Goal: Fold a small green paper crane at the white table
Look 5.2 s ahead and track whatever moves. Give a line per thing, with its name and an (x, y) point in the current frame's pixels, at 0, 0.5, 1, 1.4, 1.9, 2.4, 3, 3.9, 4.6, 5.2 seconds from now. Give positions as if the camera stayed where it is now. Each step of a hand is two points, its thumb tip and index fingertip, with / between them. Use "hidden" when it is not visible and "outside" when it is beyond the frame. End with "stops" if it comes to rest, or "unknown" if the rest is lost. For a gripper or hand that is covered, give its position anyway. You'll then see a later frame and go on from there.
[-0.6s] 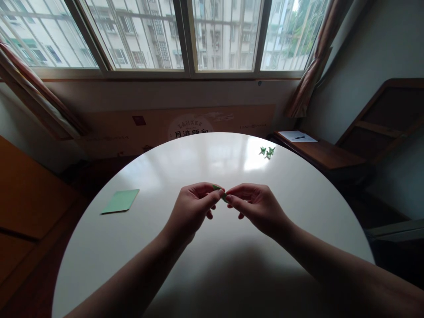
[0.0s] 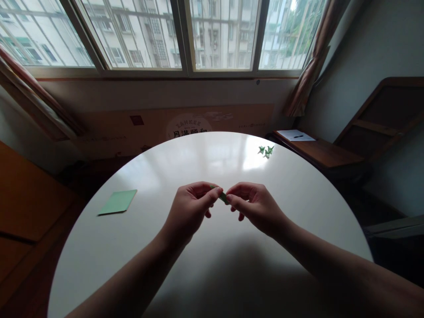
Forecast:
left hand: (223, 190)/(224, 195) (222, 188)/(220, 195) (228, 192)/(225, 197) (226, 193)/(225, 199) (226, 190)/(225, 195) (225, 191)/(224, 197) (224, 194)/(226, 196) (225, 199)/(224, 204) (220, 194)/(219, 202) (219, 198)/(222, 198)
right hand: (225, 200)/(224, 202) (224, 200)/(226, 202) (226, 198)/(227, 201) (223, 200)/(224, 197) (225, 199)/(226, 203) (225, 201)/(226, 202) (226, 197)/(228, 200) (224, 196)/(224, 200) (224, 195)/(224, 193) (223, 196)/(217, 194)

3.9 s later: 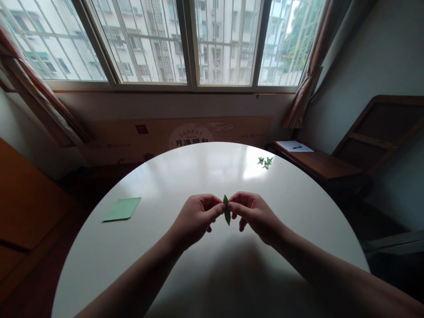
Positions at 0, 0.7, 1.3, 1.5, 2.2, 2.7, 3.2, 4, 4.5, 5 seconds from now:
small green folded origami paper: (227, 210) (221, 201) (226, 198) (226, 198) (225, 200) (223, 201) (226, 201) (226, 207) stops
left hand: (227, 207)/(226, 213) (222, 203)/(221, 211) (222, 206)/(224, 207) (223, 205)/(225, 203) (221, 202)/(224, 199) (224, 202)/(222, 202) (225, 204)/(226, 207) (231, 207)/(224, 211) stops
right hand: (226, 205)/(227, 209) (227, 203)/(226, 202) (226, 205)/(220, 203) (227, 204)/(222, 203) (224, 206)/(222, 203) (224, 206)/(221, 204) (228, 202)/(224, 205) (228, 207)/(226, 210) stops

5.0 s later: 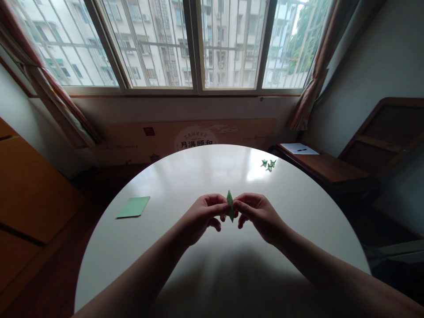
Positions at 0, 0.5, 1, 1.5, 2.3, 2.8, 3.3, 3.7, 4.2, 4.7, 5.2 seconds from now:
left hand: (233, 207)/(227, 211) (234, 204)/(228, 209) (233, 206)/(227, 211) (235, 206)/(228, 209) (236, 209)/(232, 212) (238, 211)/(232, 213) (238, 212)/(233, 213) (238, 215)/(233, 216) (236, 212)/(232, 213) (235, 209)/(232, 210) (230, 208)/(230, 211)
right hand: (233, 203)/(230, 209) (232, 206)/(228, 206) (232, 204)/(230, 208) (233, 205)/(230, 207) (234, 199)/(233, 210) (234, 200)/(235, 211) (235, 201)/(234, 210) (235, 202)/(234, 211) (234, 204)/(230, 197) (232, 209)/(238, 203) (230, 212)/(233, 208)

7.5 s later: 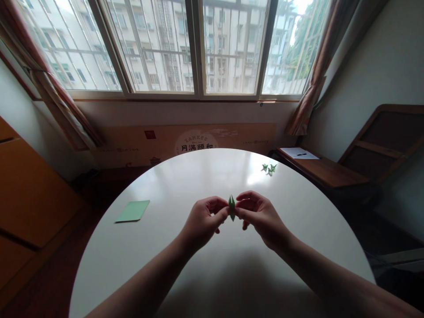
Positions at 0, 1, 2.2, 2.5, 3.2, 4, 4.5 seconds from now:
small green folded origami paper: (232, 208) (231, 209) (233, 215) (233, 216) (233, 222) stops
right hand: (233, 211)/(237, 203) (231, 214)/(228, 210) (230, 219)/(235, 221) (230, 220)/(232, 221) (231, 224)/(232, 227) (228, 223)/(231, 223) (232, 223)/(234, 224)

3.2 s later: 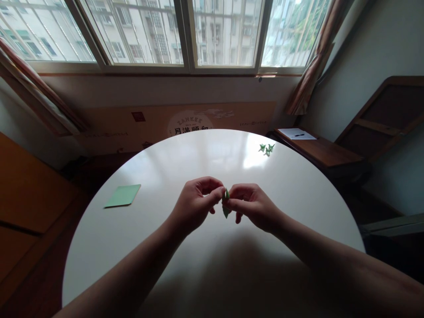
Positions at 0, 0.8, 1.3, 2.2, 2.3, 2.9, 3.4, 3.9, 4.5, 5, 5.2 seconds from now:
small green folded origami paper: (226, 202) (225, 199) (227, 201) (224, 188) (225, 190) (227, 188) (226, 193) (226, 197) (226, 202) stops
left hand: (227, 192)/(225, 194) (225, 194)/(224, 197) (229, 192)/(225, 195) (221, 189)/(223, 188) (224, 189)/(225, 189) (228, 190)/(228, 192) (226, 189)/(225, 193) (226, 194)/(226, 196) (227, 194)/(226, 196) (222, 185)/(219, 189) (216, 179)/(214, 183)
right hand: (224, 204)/(225, 207) (221, 204)/(224, 204) (225, 203)/(228, 205) (226, 192)/(222, 189) (225, 193)/(223, 190) (227, 190)/(228, 191) (224, 194)/(224, 195) (222, 202)/(223, 202) (222, 203)/(225, 206) stops

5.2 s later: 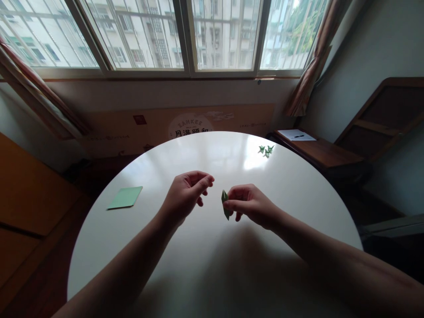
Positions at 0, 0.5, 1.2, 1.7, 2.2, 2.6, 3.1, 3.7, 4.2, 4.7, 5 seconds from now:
small green folded origami paper: (225, 204) (224, 203) (226, 186) (232, 181) (226, 192) (225, 194) (226, 187) (226, 191) (226, 187) (227, 193) (227, 194)
left hand: (216, 180)/(214, 184) (226, 196)/(223, 200) (229, 196)/(226, 204) (227, 198)/(225, 205) (223, 191)/(224, 188) (227, 192)/(225, 188) (226, 190)/(222, 180) (222, 189)/(224, 193) (221, 193)/(228, 189) (225, 195)/(227, 192) (226, 195)/(226, 194)
right hand: (223, 206)/(225, 209) (219, 207)/(222, 207) (226, 191)/(225, 192) (229, 186)/(230, 190) (224, 198)/(229, 201) (222, 200)/(228, 202) (225, 194)/(224, 195) (230, 189)/(223, 186) (230, 190)/(227, 184) (231, 190)/(227, 187) (229, 192)/(227, 190)

